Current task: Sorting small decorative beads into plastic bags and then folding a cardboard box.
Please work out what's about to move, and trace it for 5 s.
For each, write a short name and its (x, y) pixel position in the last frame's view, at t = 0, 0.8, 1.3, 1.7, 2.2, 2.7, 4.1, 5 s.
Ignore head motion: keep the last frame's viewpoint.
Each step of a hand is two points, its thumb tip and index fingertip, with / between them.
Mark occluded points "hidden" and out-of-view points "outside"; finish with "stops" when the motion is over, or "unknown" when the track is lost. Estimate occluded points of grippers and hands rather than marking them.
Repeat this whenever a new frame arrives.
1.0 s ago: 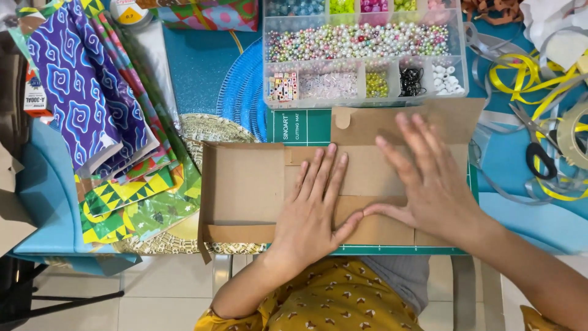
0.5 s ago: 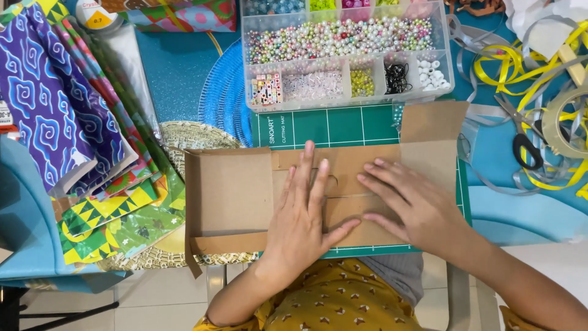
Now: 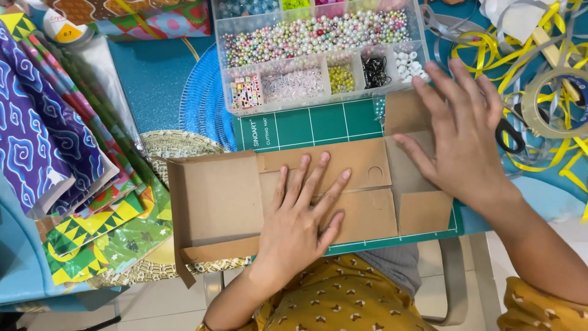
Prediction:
brown cardboard box: (311, 195) (301, 196) (306, 197) (283, 199) (281, 200) (270, 203) (267, 203) (274, 202)
left hand: (343, 212)/(349, 171) (343, 213)/(352, 170) (374, 222)/(381, 177) (361, 228)/(342, 168) (324, 245)/(340, 216) (290, 231)/(290, 216) (232, 260)/(168, 173) (238, 251)/(163, 188)
right hand: (394, 134)/(415, 79) (455, 282)/(415, 199) (417, 199)/(423, 168) (346, 259)/(348, 172) (340, 209)/(334, 165) (320, 251)/(309, 158) (293, 241)/(266, 175) (294, 243)/(268, 178)

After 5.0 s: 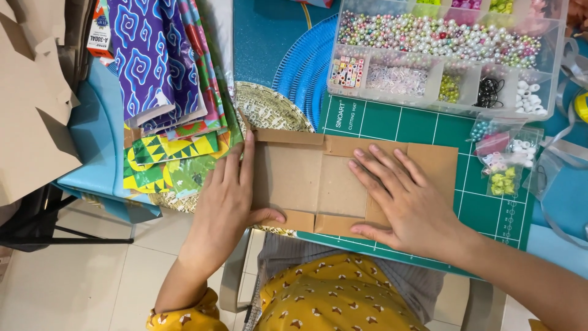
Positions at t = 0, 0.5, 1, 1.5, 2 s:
brown cardboard box: (344, 187) (348, 186) (348, 186) (360, 192) (362, 192)
left hand: (289, 220)/(249, 138) (242, 165)/(238, 174) (261, 166)/(239, 168) (296, 173)/(306, 126) (300, 175)/(307, 124)
right hand: (348, 232)/(349, 162) (349, 232)/(351, 162) (349, 233)/(353, 162) (347, 234)/(345, 168) (330, 238)/(328, 185)

